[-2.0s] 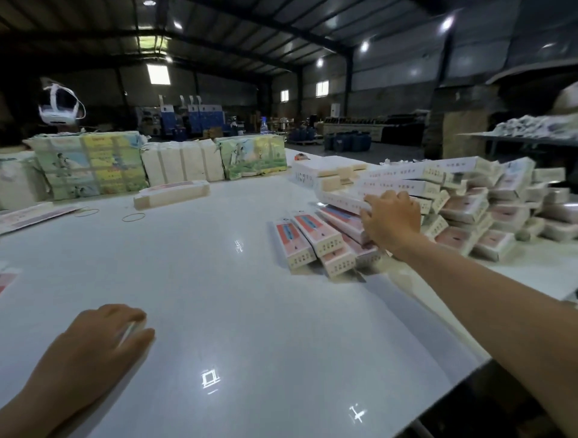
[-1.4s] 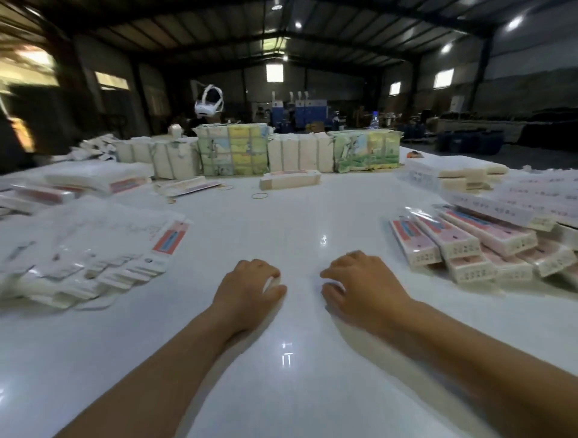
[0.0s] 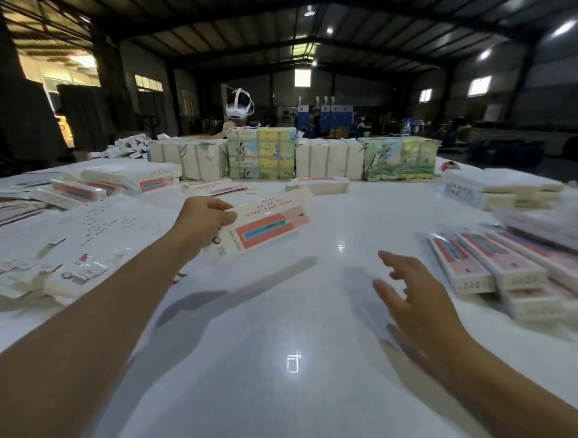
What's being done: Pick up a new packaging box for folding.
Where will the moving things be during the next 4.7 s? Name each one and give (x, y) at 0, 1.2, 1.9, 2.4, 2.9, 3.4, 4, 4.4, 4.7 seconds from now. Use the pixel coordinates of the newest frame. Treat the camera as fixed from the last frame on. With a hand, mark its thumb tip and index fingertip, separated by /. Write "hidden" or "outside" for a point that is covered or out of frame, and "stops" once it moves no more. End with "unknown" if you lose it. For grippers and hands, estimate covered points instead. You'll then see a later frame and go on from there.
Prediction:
white and pink packaging box: (264, 226) (333, 288) (330, 293) (342, 302) (351, 300) (343, 299) (338, 298) (340, 301) (346, 301)
left hand: (235, 214)/(236, 210) (358, 325)/(332, 279) (358, 332)/(331, 283) (376, 337)/(341, 287) (392, 335)/(352, 285) (384, 329)/(349, 284) (367, 317)/(340, 271) (372, 323)/(341, 275) (375, 318)/(339, 277)
right hand: (373, 282)/(373, 252) (402, 282)/(398, 269) (392, 288)/(401, 247) (394, 282)/(378, 276) (392, 276)/(398, 266) (388, 281)/(384, 253) (402, 273)/(389, 262) (408, 282)/(375, 276) (399, 283)/(385, 283)

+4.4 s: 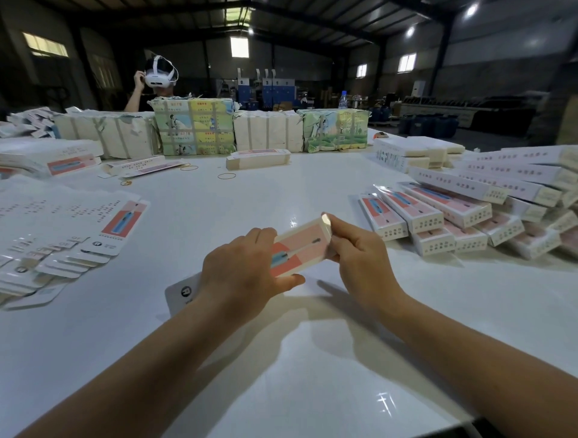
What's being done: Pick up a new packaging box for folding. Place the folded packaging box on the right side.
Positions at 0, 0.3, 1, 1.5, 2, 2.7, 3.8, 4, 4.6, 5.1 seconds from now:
white and pink packaging box: (275, 257) (280, 257) (265, 255) (407, 127) (476, 149) hidden hidden hidden (473, 174) (473, 174)
white and pink packaging box: (119, 222) (119, 222) (119, 222) (119, 222) (119, 222) (119, 222) (198, 197) (270, 243) (277, 260) (265, 249)
left hand: (304, 271)/(274, 234) (306, 267)/(273, 236) (289, 280)/(271, 243) (270, 275)/(264, 264) (277, 271)/(269, 267) (222, 222)/(212, 217) (160, 188)/(160, 184) (229, 230)/(233, 225) (301, 280)/(272, 226) (289, 263)/(267, 231)
right hand: (332, 231)/(301, 228) (323, 232)/(311, 234) (302, 268)/(302, 194) (415, 158)/(428, 139) (474, 151)/(483, 142) (303, 263)/(295, 258) (302, 258)/(293, 243) (343, 214)/(338, 224) (324, 237)/(324, 229) (343, 226)/(340, 215)

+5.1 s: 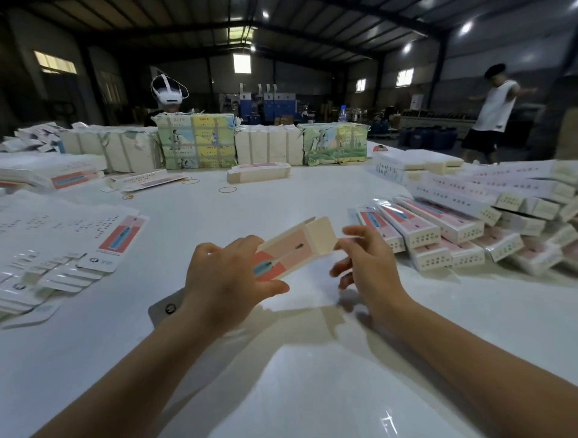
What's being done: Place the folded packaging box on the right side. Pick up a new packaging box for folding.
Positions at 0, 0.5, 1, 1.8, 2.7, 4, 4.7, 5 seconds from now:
white and pink packaging box: (264, 265) (263, 268) (270, 278) (283, 273) (275, 271) (272, 269) (261, 272) (263, 280)
left hand: (287, 279)/(265, 247) (292, 284)/(270, 255) (300, 295)/(277, 257) (314, 285)/(287, 256) (304, 278)/(277, 251) (298, 273)/(265, 258) (288, 282)/(263, 262) (286, 297)/(270, 257)
right hand: (342, 241)/(338, 231) (316, 255)/(301, 242) (313, 258)/(301, 250) (324, 237)/(307, 238) (319, 242)/(313, 229) (313, 249)/(306, 250) (296, 268)/(301, 219) (293, 292)/(282, 251)

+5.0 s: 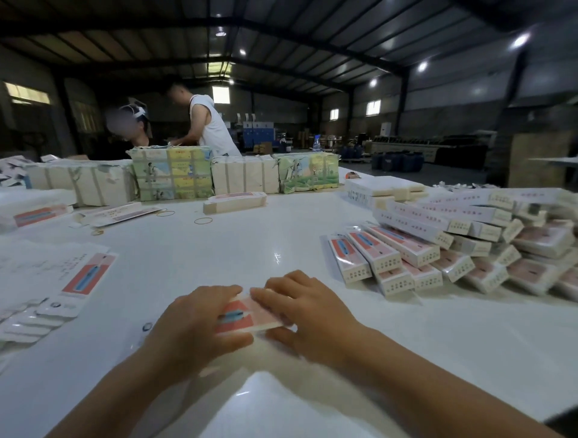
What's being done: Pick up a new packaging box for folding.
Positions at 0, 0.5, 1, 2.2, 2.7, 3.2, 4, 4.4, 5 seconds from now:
white and pink packaging box: (235, 316) (423, 189) hidden hidden hidden (427, 209) stops
white and pink packaging box: (83, 278) (83, 278) (83, 278) (68, 271) (185, 258) (252, 308) (243, 299) (242, 301) (247, 311)
left hand: (257, 332)/(242, 291) (228, 322)/(222, 317) (235, 312)/(231, 299) (73, 283)/(31, 275) (158, 248)/(161, 246) (257, 317)/(243, 281) (270, 315)/(248, 284) (271, 313)/(247, 281) (278, 326)/(252, 288)
right hand: (264, 326)/(253, 285) (440, 187)/(450, 189) (378, 190)/(376, 180) (289, 327)/(279, 318) (280, 289)/(277, 274) (296, 278)/(298, 284) (316, 268)/(315, 260) (287, 282)/(278, 283) (288, 289)/(279, 282)

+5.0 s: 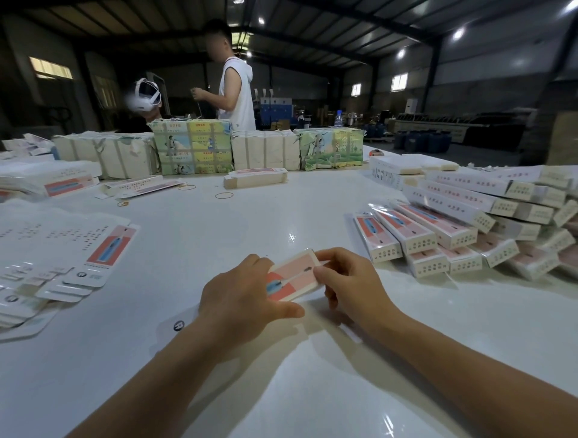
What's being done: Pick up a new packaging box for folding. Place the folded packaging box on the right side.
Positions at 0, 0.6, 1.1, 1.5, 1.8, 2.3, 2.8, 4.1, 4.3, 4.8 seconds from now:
white and pink packaging box: (273, 285) (290, 276) (279, 279) (281, 278) (284, 278) (285, 279) (264, 283) (487, 168) stops
left hand: (304, 302)/(277, 263) (328, 285)/(291, 260) (315, 287)/(284, 262) (315, 291)/(284, 252) (317, 291)/(287, 248) (317, 287)/(286, 259) (291, 299)/(273, 265) (255, 279)/(249, 270) (255, 279)/(249, 268) (123, 240)/(83, 235)
right hand: (315, 266)/(306, 258) (320, 245)/(327, 228) (319, 243)/(301, 249) (330, 245)/(317, 234) (337, 245)/(322, 230) (323, 256)/(307, 258) (291, 299)/(291, 225) (379, 172)/(370, 169) (315, 275)/(311, 276) (312, 283)/(303, 277)

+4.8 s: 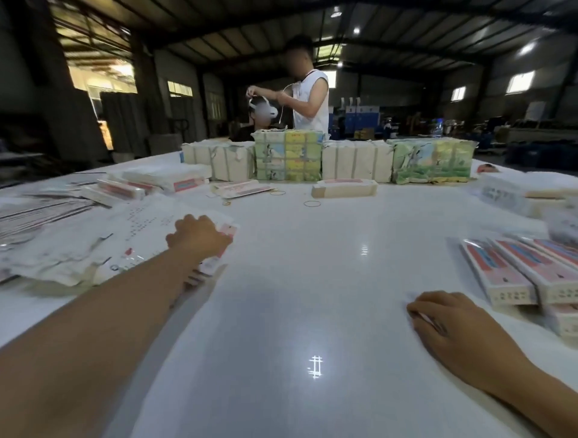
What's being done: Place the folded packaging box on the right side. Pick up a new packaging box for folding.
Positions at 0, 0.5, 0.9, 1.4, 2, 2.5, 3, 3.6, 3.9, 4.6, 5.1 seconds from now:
white and pink packaging box: (217, 240) (209, 236) (299, 238) (369, 320) (361, 297) (377, 302) (375, 310) (360, 297) (361, 304) (371, 312) (384, 311)
left hand: (232, 237)/(203, 229) (204, 244)/(182, 231) (279, 226)/(276, 221) (361, 301)/(351, 287) (395, 318)/(356, 255) (409, 329)/(371, 266) (403, 337)/(374, 273) (396, 318)/(368, 284) (399, 324)/(372, 286) (405, 330)/(378, 290) (431, 332)/(387, 300)
right hand: (412, 313)/(401, 303) (411, 315)/(401, 303) (417, 301)/(408, 281) (445, 297)/(446, 300) (424, 295)/(410, 268) (449, 292)/(440, 284) (437, 310)/(430, 299) (442, 289)/(447, 285) (431, 301)/(419, 290) (430, 306)/(413, 288) (428, 298)/(427, 276)

